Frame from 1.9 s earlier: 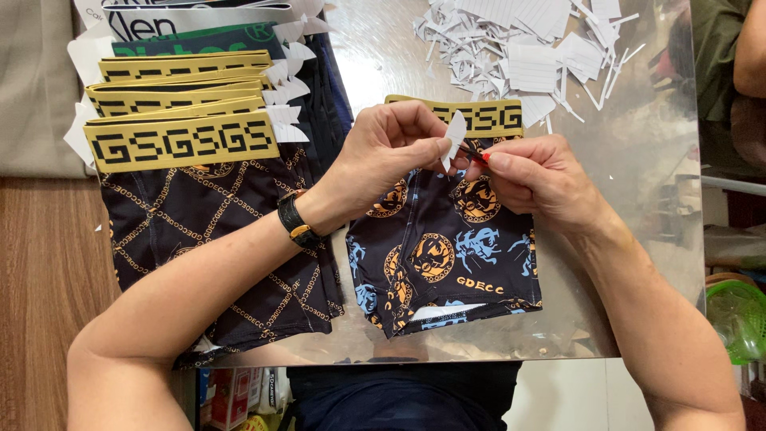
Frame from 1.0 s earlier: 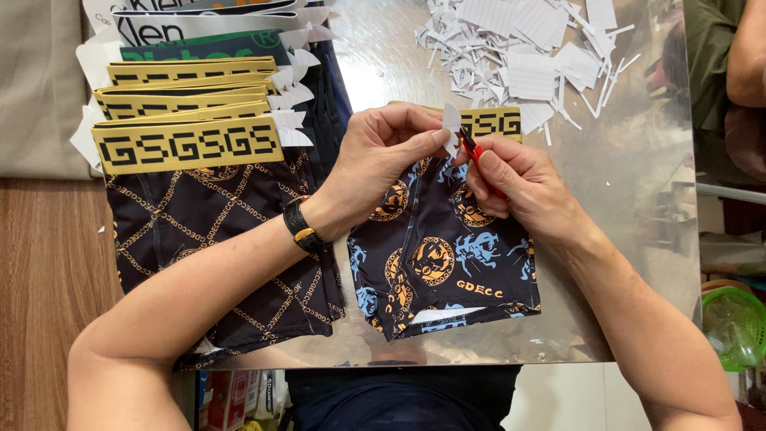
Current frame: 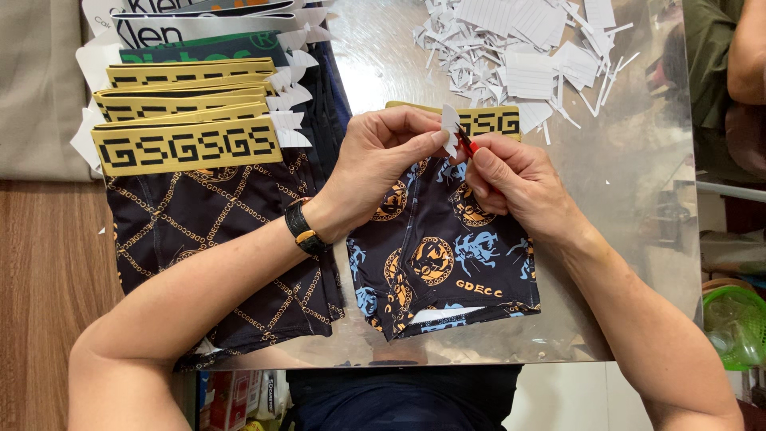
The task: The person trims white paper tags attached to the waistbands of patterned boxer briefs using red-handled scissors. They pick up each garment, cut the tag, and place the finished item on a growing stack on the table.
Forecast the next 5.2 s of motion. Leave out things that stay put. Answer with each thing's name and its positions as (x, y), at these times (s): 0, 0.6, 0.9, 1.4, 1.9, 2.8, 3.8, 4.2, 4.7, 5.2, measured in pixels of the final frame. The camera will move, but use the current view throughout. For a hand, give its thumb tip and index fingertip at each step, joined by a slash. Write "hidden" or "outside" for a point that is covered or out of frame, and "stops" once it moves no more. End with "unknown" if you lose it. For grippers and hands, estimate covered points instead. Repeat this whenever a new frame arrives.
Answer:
red-handled thread snips: (472, 146) (470, 146) (480, 157) (480, 159) hidden hidden (580, 123) stops
notched white paper tag: (449, 129) (448, 130) (441, 144) (452, 154) (451, 153) (455, 146) (496, 175) (554, 136) (544, 142) (536, 144)
left hand: (436, 136)/(445, 130) (436, 136)/(444, 133) (435, 139)/(437, 146) (441, 153)/(445, 158) (442, 152)/(443, 157) (450, 161)/(449, 159) (449, 181)/(449, 156) (411, 164)/(425, 117) (410, 162)/(423, 114) (414, 162)/(427, 121)
right hand: (484, 152)/(459, 161) (484, 153)/(459, 162) (497, 159)/(473, 178) (494, 160)/(474, 183) unknown

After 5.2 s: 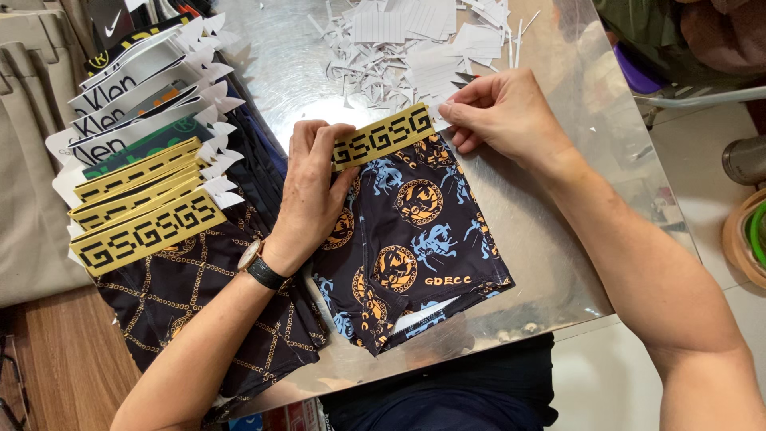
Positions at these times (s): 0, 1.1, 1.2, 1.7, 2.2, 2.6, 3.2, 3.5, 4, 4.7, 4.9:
black boxer briefs with blue figures and gold medallions: (407, 233) (415, 226) (424, 224) (245, 346) (218, 290) (222, 258) (206, 252) stops
notched white paper tag: (440, 116) (466, 120) (467, 126) (471, 185) (236, 157) stops
left hand: (356, 168)/(350, 129) (358, 168)/(347, 150) (356, 172)/(345, 158) outside (148, 234)/(76, 226) (170, 179)/(103, 160) (133, 184)/(33, 158) (288, 220)/(262, 190) (321, 217)/(305, 202) (332, 224)/(317, 208) (330, 223)/(316, 209)
right hand: (443, 108)/(444, 111) (451, 142)/(453, 117) (478, 145)/(474, 111) (407, 241)/(393, 188) (231, 205)/(247, 118) (249, 184)/(259, 138) (273, 184)/(271, 97) outside outside outside outside

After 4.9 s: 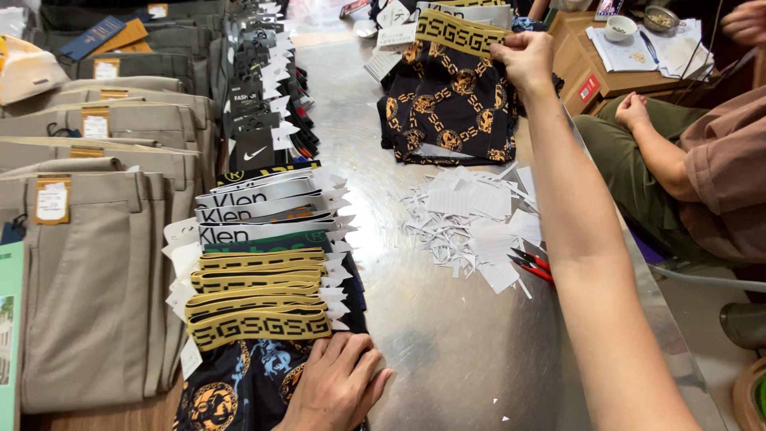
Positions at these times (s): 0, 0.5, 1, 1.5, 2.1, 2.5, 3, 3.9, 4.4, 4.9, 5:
black boxer briefs with gold letter lattice: (452, 90) (477, 75) outside outside (458, 393) stops
rectangular lined white paper slip: hidden hidden hidden hidden (455, 194) (475, 198) (473, 287) (469, 307) (478, 310) (483, 321) (477, 313)
left hand: (386, 375)/(376, 360) (375, 386)/(362, 361) outside (463, 397)/(454, 336) (463, 406)/(444, 327) (459, 349)/(436, 290) (458, 292)/(459, 286) (451, 313)/(457, 294) (453, 316)/(457, 307) (458, 324)/(462, 314) (454, 319)/(459, 310)
right hand: (476, 27)/(490, 21) outside/(597, 6) (621, 405)/(612, 376) (492, 254)/(495, 236) (447, 194)/(455, 191) (475, 210)/(482, 222) (492, 286)/(484, 281) (486, 308)/(477, 291) (483, 316)/(479, 303) (484, 314)/(486, 309) (495, 302)/(496, 298)

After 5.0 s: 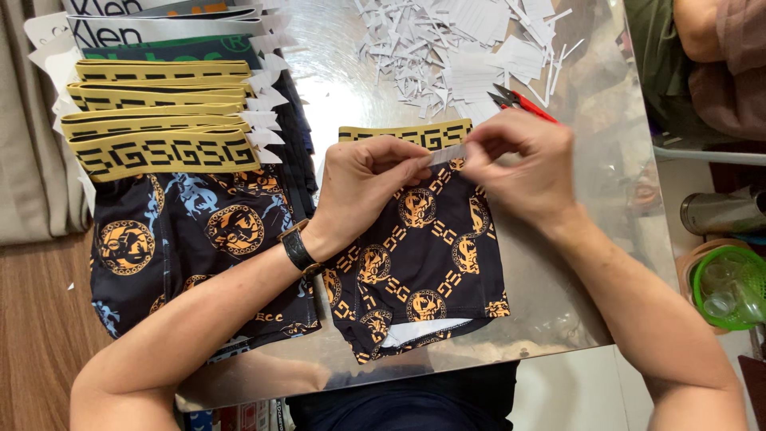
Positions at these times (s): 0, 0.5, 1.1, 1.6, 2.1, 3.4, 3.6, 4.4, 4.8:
red-handled thread snips: (525, 107) (525, 107) (525, 107) (533, 104) (512, 95) (436, 149) stops
rectangular lined white paper slip: (446, 154) (442, 156) (421, 136) (422, 133) (424, 122) (413, 105) stops
left hand: (418, 160)/(426, 151) (415, 155)/(423, 144) (410, 141)/(417, 138) (408, 145)/(419, 130) (409, 136)/(413, 103) (408, 129)/(406, 94) (408, 129)/(405, 96) stops
right hand: (470, 141)/(471, 136) (469, 150)/(467, 145) (477, 140)/(495, 123) (530, 123)/(556, 111) (514, 108)/(497, 97) (441, 163)/(424, 158) stops

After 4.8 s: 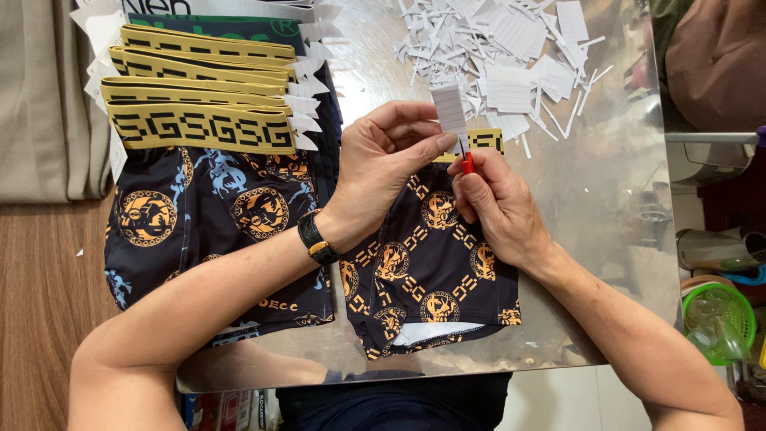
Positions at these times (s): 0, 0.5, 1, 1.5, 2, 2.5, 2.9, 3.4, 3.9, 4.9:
red-handled thread snips: (467, 162) (468, 157) (469, 156) (471, 154) (468, 156) (469, 154) (469, 151) (469, 147) (517, 105) (466, 163)
rectangular lined white paper slip: (450, 115) (449, 114) (452, 126) (454, 126) (454, 136) (458, 141) (457, 144) (457, 147) (448, 142) (452, 136)
left hand: (442, 140)/(440, 112) (441, 138)/(439, 111) (445, 148)/(445, 120) (438, 134)/(446, 125) (440, 142)/(449, 134) (444, 147)/(453, 139) (446, 151)/(453, 145) (447, 155)/(454, 152) (439, 144)/(445, 143) (438, 132)/(448, 127)
right hand: (467, 176)/(454, 173) (469, 170)/(455, 175) (470, 169)/(456, 173) (473, 167)/(456, 173) (470, 167)/(453, 169) (473, 164)/(456, 171) (473, 163)/(455, 168) (471, 157)/(453, 160) (521, 111)/(524, 90) (471, 164)/(446, 151)

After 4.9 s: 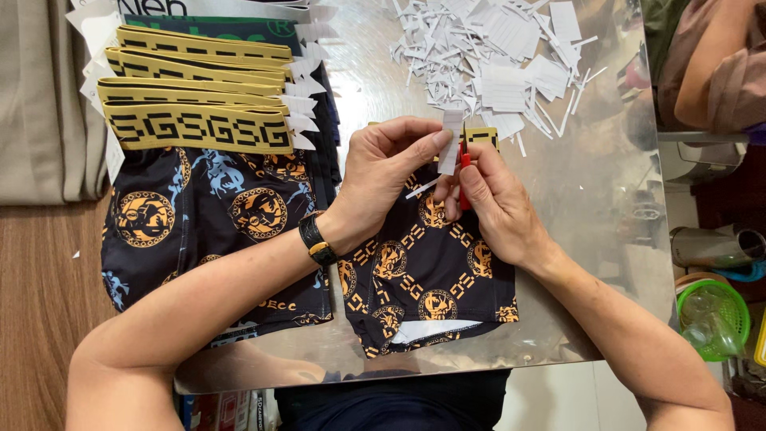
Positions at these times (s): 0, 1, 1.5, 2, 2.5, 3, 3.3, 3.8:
red-handled thread snips: (464, 170) (520, 141) (494, 146) (459, 168) (462, 168) (464, 168) stops
rectangular lined white paper slip: (450, 142) (427, 126) (439, 137) (449, 143) (451, 146) (452, 147) (452, 148) (451, 153)
left hand: (437, 139)/(447, 134) (420, 123)/(427, 119) (431, 133)/(439, 123) (437, 142)/(448, 138) (438, 143)/(449, 139) stops
right hand: (468, 170)/(445, 157) (502, 139)/(504, 131) (508, 142)/(478, 149) (464, 170)/(439, 165) (467, 167)/(440, 163) (468, 167)/(443, 171) (471, 165)/(444, 174) (477, 163)/(447, 173)

